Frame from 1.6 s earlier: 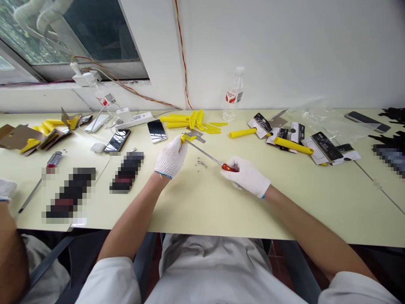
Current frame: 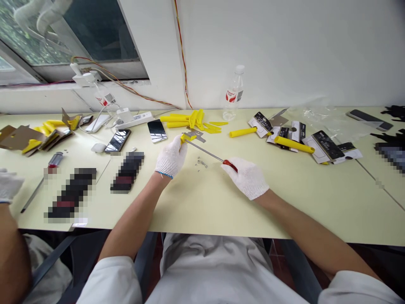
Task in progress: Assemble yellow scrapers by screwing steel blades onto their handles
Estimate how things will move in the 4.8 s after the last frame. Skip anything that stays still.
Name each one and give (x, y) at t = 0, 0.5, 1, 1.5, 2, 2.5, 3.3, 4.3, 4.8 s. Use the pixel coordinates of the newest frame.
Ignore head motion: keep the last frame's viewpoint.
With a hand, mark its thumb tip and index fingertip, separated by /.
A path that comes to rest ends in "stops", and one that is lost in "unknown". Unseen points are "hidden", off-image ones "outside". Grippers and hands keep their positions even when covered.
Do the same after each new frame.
red-handled screwdriver: (221, 160) (220, 166) (221, 161) (221, 165) (221, 166) (223, 166) (241, 151) (244, 153) (244, 153)
yellow scraper with steel blade: (184, 139) (184, 140) (184, 139) (185, 139) (185, 140) (186, 140) (174, 136) (182, 141) (186, 140)
black and white cardboard sleeve: (279, 118) (279, 118) (279, 118) (279, 118) (279, 118) (279, 118) (279, 118) (283, 97) (285, 85)
left hand: (183, 144)/(181, 149) (184, 143)/(183, 146) (182, 145)/(181, 149) (183, 145)/(181, 149) (185, 144)/(183, 147) (188, 145)/(186, 145) (178, 134)/(175, 133) (181, 128)/(179, 129) (182, 128)/(175, 126)
right hand: (223, 165)/(225, 169) (221, 164)/(224, 177) (222, 166)/(225, 170) (221, 165)/(227, 178) (220, 164)/(225, 176) (222, 163)/(227, 177) (244, 154)/(246, 160) unknown

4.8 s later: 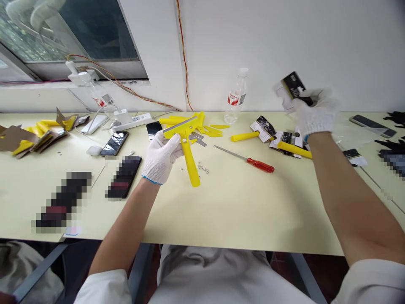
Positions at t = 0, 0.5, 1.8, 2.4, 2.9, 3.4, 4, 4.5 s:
yellow scraper with steel blade: (186, 144) (204, 131) (247, 135) stops
black and white cardboard sleeve: (292, 90) (219, 164) (270, 119) (264, 120) stops
yellow scraper handle: hidden hidden hidden hidden hidden (183, 119) (186, 118) (176, 105)
left hand: (183, 134)/(176, 130) (203, 114)/(190, 115) (191, 143)/(182, 136) (186, 148)/(181, 142) (180, 132)/(176, 125) (178, 123)/(177, 119) (179, 120)/(177, 115) (172, 117)/(173, 107)
right hand: (290, 106)/(294, 93) (235, 166)/(230, 172) (264, 120)/(271, 119) unknown

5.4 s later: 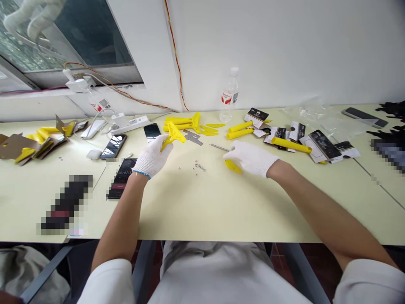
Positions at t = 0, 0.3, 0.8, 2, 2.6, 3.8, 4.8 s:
yellow scraper handle: (171, 137) (173, 139) (174, 142) (187, 148) (187, 149) (189, 152) (189, 152)
steel blade: (194, 139) (194, 139) (194, 140) (199, 144) (193, 149) (198, 146) (199, 150)
left hand: (170, 145)/(168, 137) (172, 146)/(171, 140) (173, 148)/(174, 144) (184, 153)/(186, 146) (185, 154)/(184, 149) (187, 157)/(187, 153) (187, 157)/(188, 155)
right hand: (240, 158)/(224, 159) (201, 147)/(203, 140) (194, 149)/(200, 140) (201, 145)/(205, 149) (202, 153)/(203, 157) (203, 153)/(206, 157) (208, 144)/(212, 148)

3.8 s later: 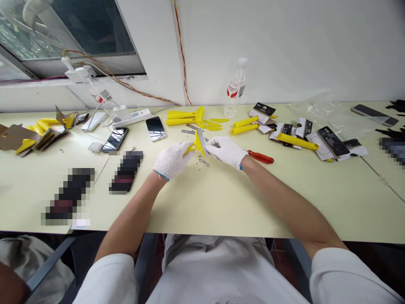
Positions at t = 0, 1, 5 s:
yellow plastic clamp strip: (236, 162) (236, 162) (196, 146)
right hand: (206, 148)/(209, 152) (212, 139)/(215, 143) (197, 142)/(198, 138)

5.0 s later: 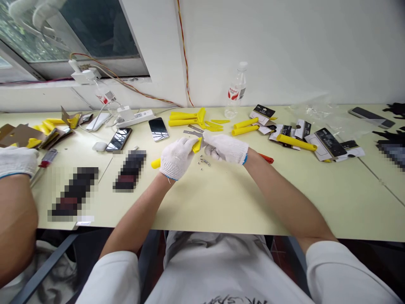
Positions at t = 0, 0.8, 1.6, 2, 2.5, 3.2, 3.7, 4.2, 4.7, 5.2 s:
red-handled screwdriver: (263, 156) (263, 156) (263, 156) (263, 156) (263, 156) (234, 153) (223, 159) stops
yellow scraper handle: (192, 148) (178, 143) (185, 144) (185, 144) (182, 148) (172, 140) (176, 141) (179, 142) stops
steel blade: (202, 142) (183, 133) (188, 135) (190, 135) (190, 136) (174, 129) (178, 131) (182, 133) stops
yellow plastic clamp strip: (198, 145) (183, 137) (187, 139) (188, 140) (189, 141) (174, 133) (178, 134) (182, 136) stops
left hand: (191, 148)/(195, 141) (186, 146)/(183, 149) (193, 147)/(185, 154) (197, 150)/(190, 154) (198, 149)/(189, 153) (181, 141)/(180, 144) unknown
right hand: (199, 142)/(200, 139) (197, 145)/(199, 147) (197, 142)/(198, 146) (197, 143)/(200, 137) (208, 137)/(214, 138) (236, 156)/(237, 157) (224, 163)/(227, 166) (224, 163)/(227, 167) (224, 159)/(231, 166) (226, 159)/(233, 169)

